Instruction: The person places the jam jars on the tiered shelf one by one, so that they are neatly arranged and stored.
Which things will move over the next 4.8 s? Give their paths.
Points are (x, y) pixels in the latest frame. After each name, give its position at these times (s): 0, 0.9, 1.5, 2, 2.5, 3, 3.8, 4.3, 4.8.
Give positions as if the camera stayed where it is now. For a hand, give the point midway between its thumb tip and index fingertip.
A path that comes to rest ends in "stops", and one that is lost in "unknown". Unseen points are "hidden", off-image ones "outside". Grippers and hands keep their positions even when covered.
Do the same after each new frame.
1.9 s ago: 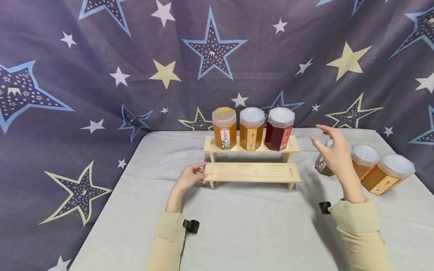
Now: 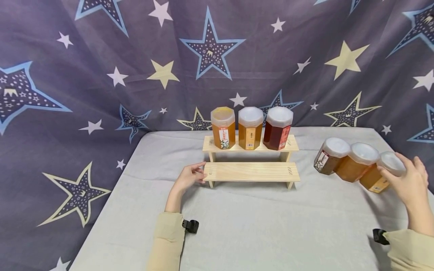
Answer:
light amber jam jar with yellow label: (381, 172) (382, 173) (382, 173) (382, 173) (384, 177) (384, 177) (357, 170) (334, 167) (309, 163)
right hand: (383, 160) (382, 162) (381, 162) (381, 162) (383, 163) (385, 164) (354, 160) (329, 156) (304, 152)

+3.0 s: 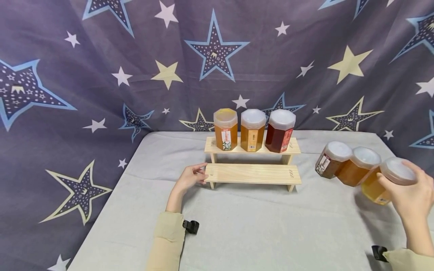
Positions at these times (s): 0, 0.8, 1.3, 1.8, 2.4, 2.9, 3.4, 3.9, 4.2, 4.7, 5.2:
light amber jam jar with yellow label: (387, 181) (360, 174) (337, 170) (312, 165) (284, 162) (267, 161) (252, 161) (239, 161) (234, 161) (228, 162) (225, 161)
right hand: (387, 169) (356, 163) (332, 159) (306, 155) (278, 153) (259, 153) (244, 153) (231, 152) (227, 153) (220, 154) (217, 154)

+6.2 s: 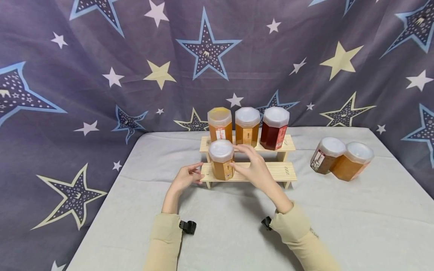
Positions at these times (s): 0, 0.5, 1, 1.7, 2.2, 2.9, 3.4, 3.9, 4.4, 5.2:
orange jam jar with white lid: (352, 162) (352, 162) (352, 162) (352, 162) (352, 162) (352, 162) (350, 162) (349, 162) (350, 162) (347, 169)
right hand: (227, 155) (243, 156) (260, 156) (293, 152) (319, 148) (348, 150) (350, 150) (347, 150) (348, 151) (346, 157)

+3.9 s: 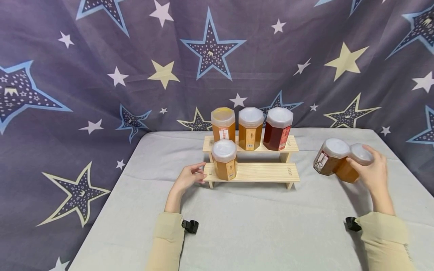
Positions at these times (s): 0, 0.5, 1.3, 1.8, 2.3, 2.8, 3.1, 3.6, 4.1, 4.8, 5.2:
orange jam jar with white lid: (354, 163) (354, 164) (352, 171) (350, 173) (345, 169) (333, 166) (322, 165) (306, 163) (292, 161) (272, 160) (263, 160)
right hand: (351, 152) (352, 152) (350, 158) (347, 160) (341, 158) (329, 156) (318, 155) (301, 153) (286, 152) (264, 151) (254, 151)

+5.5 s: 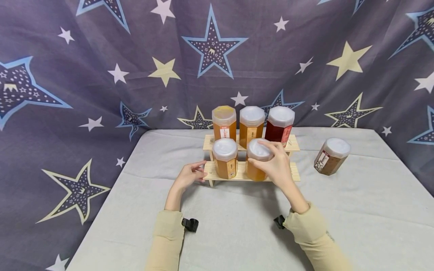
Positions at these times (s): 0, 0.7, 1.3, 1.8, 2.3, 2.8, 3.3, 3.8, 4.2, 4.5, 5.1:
right hand: (249, 150) (241, 150) (246, 149) (269, 151) (302, 147) (319, 146) (326, 144) stops

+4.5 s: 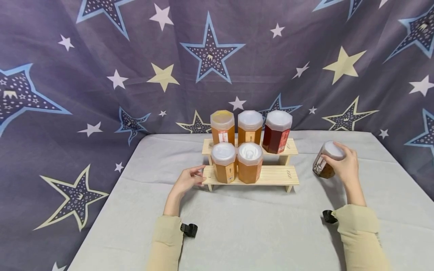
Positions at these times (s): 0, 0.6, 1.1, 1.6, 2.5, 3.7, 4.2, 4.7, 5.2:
brown jam jar with white patterned label: (329, 160) (329, 159) (329, 159) (325, 156) (315, 156) (285, 162) (280, 162) stops
right hand: (325, 148) (324, 148) (326, 146) (321, 145) (312, 145) (280, 152) (274, 153) (270, 155) (270, 155)

